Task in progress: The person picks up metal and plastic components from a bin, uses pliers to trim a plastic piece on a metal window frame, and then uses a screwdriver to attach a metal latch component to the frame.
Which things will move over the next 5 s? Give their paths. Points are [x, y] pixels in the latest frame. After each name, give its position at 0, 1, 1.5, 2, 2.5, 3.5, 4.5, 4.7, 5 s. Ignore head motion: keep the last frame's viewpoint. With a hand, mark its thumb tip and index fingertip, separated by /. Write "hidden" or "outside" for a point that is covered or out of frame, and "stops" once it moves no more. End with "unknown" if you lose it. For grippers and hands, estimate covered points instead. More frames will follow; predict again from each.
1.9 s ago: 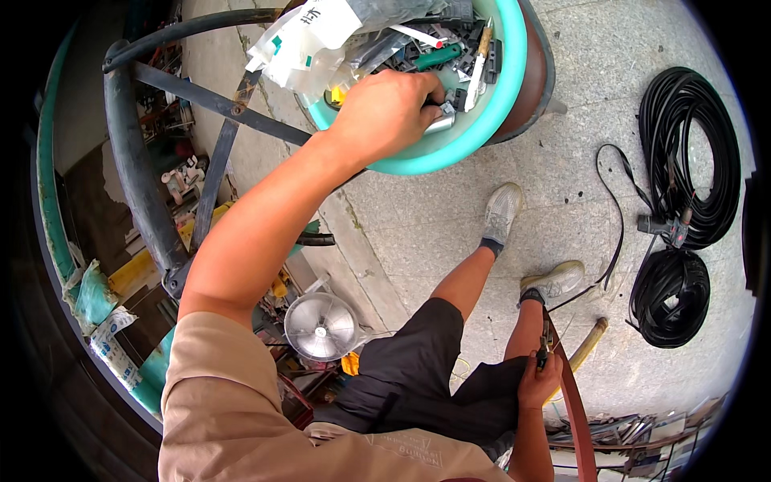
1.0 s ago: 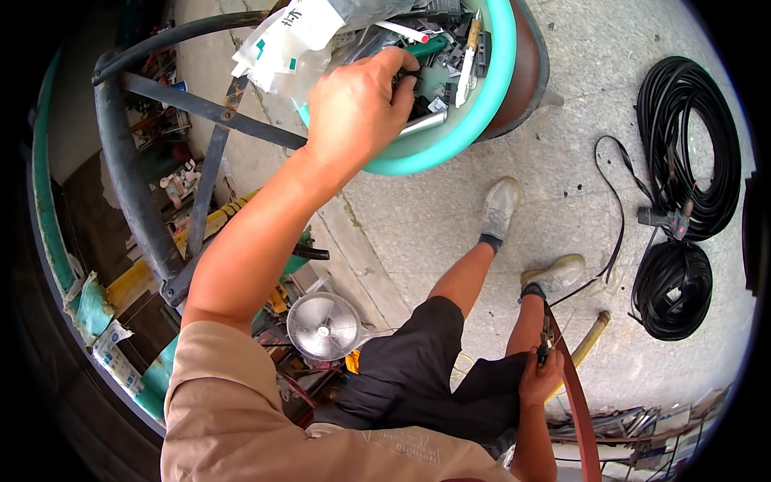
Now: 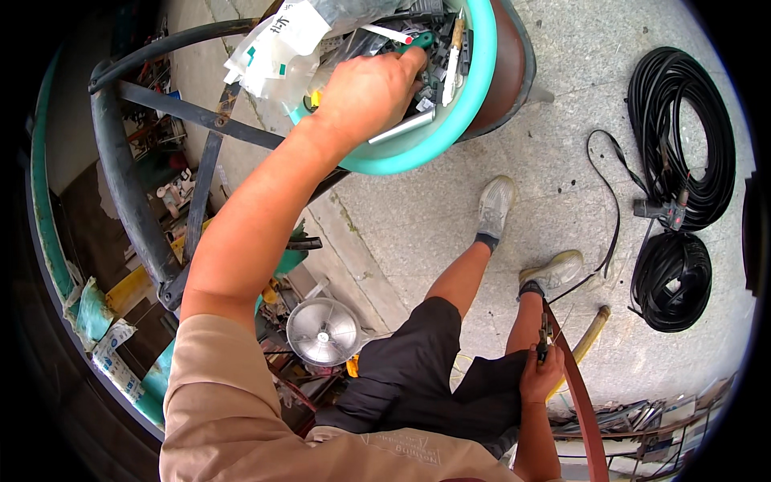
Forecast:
small silver metal clip: hidden [393, 80] [410, 86] [423, 86] [426, 84] hidden hidden hidden hidden
green-handled utility knife: [418, 42] [418, 42] [418, 42] [418, 42] [420, 64] [422, 93] [430, 86] stops
left hand: [411, 86]/[410, 69] [383, 87]/[392, 77] [377, 60]/[429, 58] [382, 56]/[441, 48] [384, 58]/[440, 48] [391, 100]/[406, 76] [404, 59]/[421, 54] [414, 65]/[415, 47] [424, 74]/[415, 57]

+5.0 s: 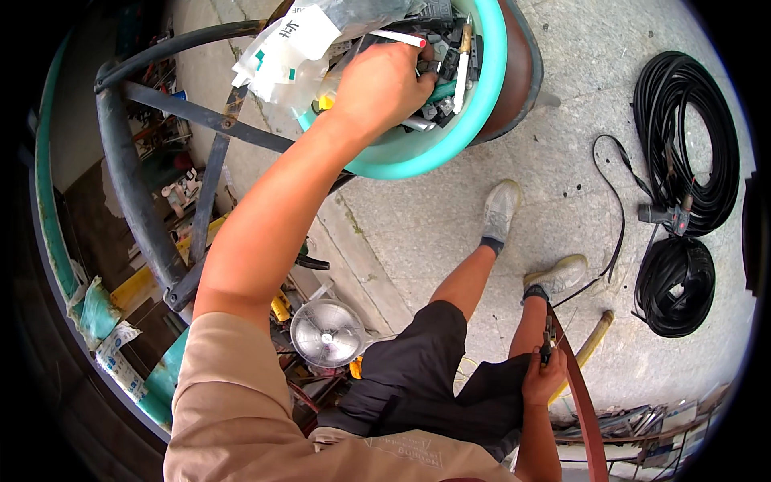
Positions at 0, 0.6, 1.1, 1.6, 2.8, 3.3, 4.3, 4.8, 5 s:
handful of small plastic and metal fittings: hidden [396, 64] hidden hidden hidden [418, 118] hidden hidden [402, 123]
left hand: [431, 78]/[422, 62] [394, 66]/[413, 62] [452, 77]/[433, 71] [451, 82]/[438, 77] [449, 95]/[444, 55] [424, 129]/[428, 110] [413, 133]/[409, 119] [431, 131]/[410, 140] [419, 95]/[422, 119]

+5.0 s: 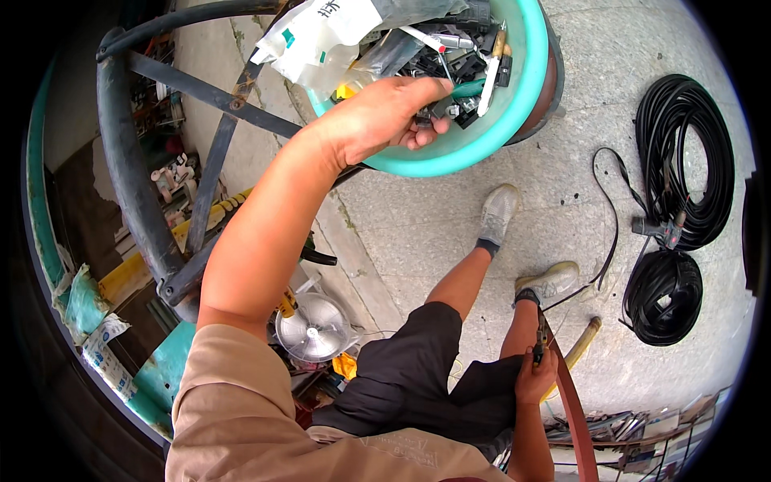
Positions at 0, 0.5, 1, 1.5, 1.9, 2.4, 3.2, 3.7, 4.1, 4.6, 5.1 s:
handful of small plastic and metal fittings: [423, 120] [417, 83] [413, 91] [404, 79] hidden hidden hidden hidden hidden hidden hidden
left hand: [444, 95]/[443, 119] [403, 44]/[429, 61] [427, 91]/[419, 86] [410, 88]/[403, 65] [412, 87]/[407, 69] [410, 73]/[403, 62] [380, 108]/[381, 108] [382, 114]/[399, 107] [390, 124]/[397, 108] [398, 129]/[400, 110] [404, 122]/[395, 113]

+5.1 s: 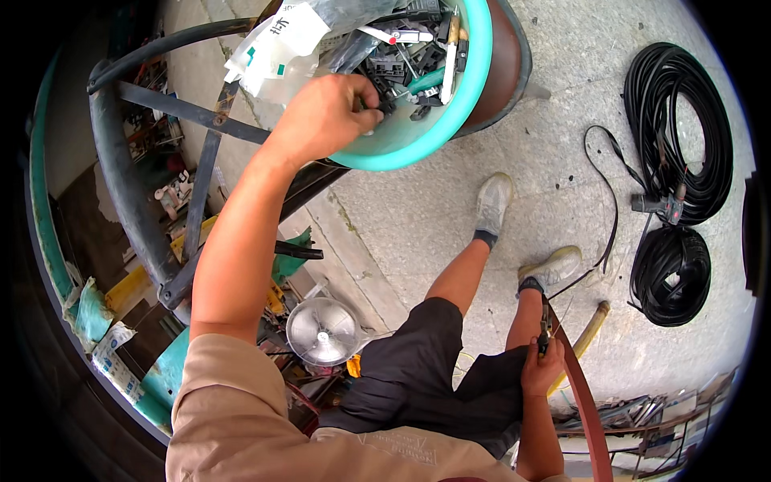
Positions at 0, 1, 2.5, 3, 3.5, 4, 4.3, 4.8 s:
left hand: [377, 120]/[368, 111] [390, 108]/[376, 102] [366, 120]/[373, 101] [355, 126]/[360, 121] [354, 124]/[360, 114] [380, 128]/[368, 120] [362, 110]/[357, 110] [327, 19]/[359, 2]

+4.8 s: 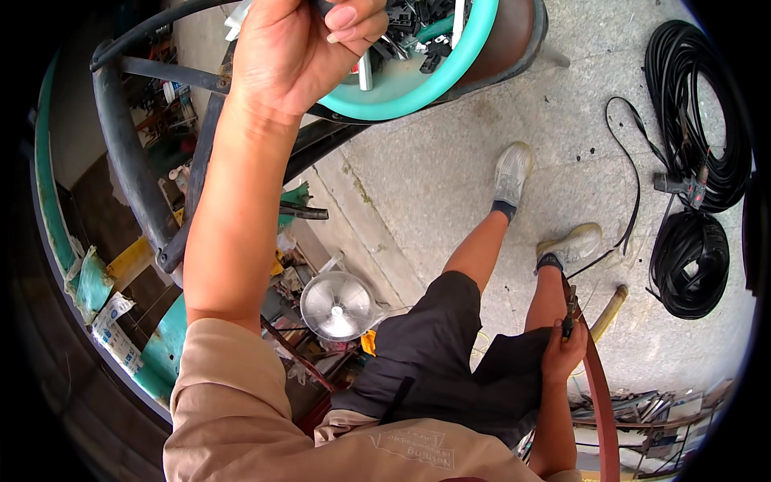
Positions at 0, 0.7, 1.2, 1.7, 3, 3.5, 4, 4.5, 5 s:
yellow and black handled pliers: [570, 317] [570, 324] [566, 329] [563, 329] [561, 302] [581, 292] [585, 293] [599, 306] [595, 395]
yellow-handled screwdriver: hidden hidden [577, 329] [574, 330] [586, 330] [602, 332] hidden hidden hidden
handful of small plastic and metal fittings: [324, 8] [546, 193] [533, 188] [536, 199] hidden hidden hidden hidden hidden
left hand: outside [529, 194]/[554, 162] [501, 137]/[548, 141] [504, 146]/[546, 152] [466, 255]/[462, 249] [506, 246]/[501, 236] [527, 240]/[518, 229] [528, 170]/[519, 174] [584, 343]/[580, 329]
right hand: [560, 322]/[566, 327] [560, 328]/[566, 336] [558, 332]/[563, 337] [553, 334]/[560, 336] [544, 313]/[554, 316] [559, 307]/[569, 308] [567, 304]/[572, 305] [579, 316]/[570, 311] [570, 411]/[568, 402]

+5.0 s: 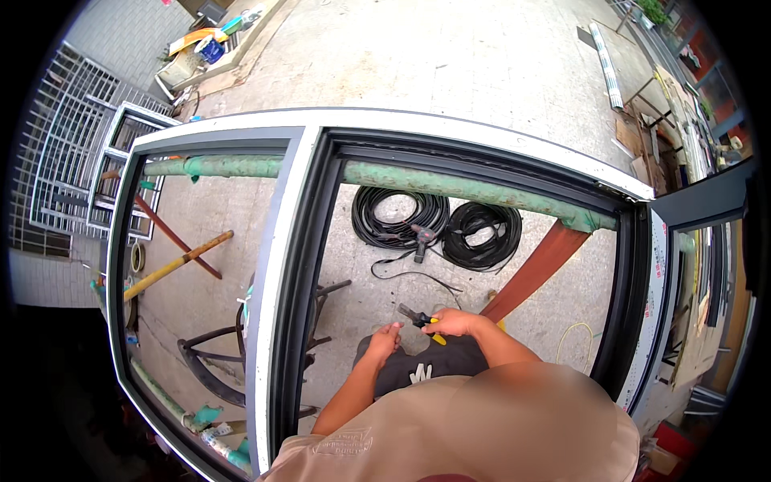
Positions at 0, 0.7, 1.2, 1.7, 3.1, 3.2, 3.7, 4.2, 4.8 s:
yellow and black handled pliers: [419, 319] [403, 331] [217, 397] outside outside outside hidden hidden hidden
yellow-handled screwdriver: hidden hidden [181, 387] outside outside stops
left hand: [397, 324]/[404, 326] [402, 361]/[397, 343] [258, 428]/[250, 413] outside outside outside unknown
right hand: [422, 333]/[437, 336] [434, 366]/[436, 352] [208, 441]/[232, 375] [244, 467]/[219, 478] outside outside unknown

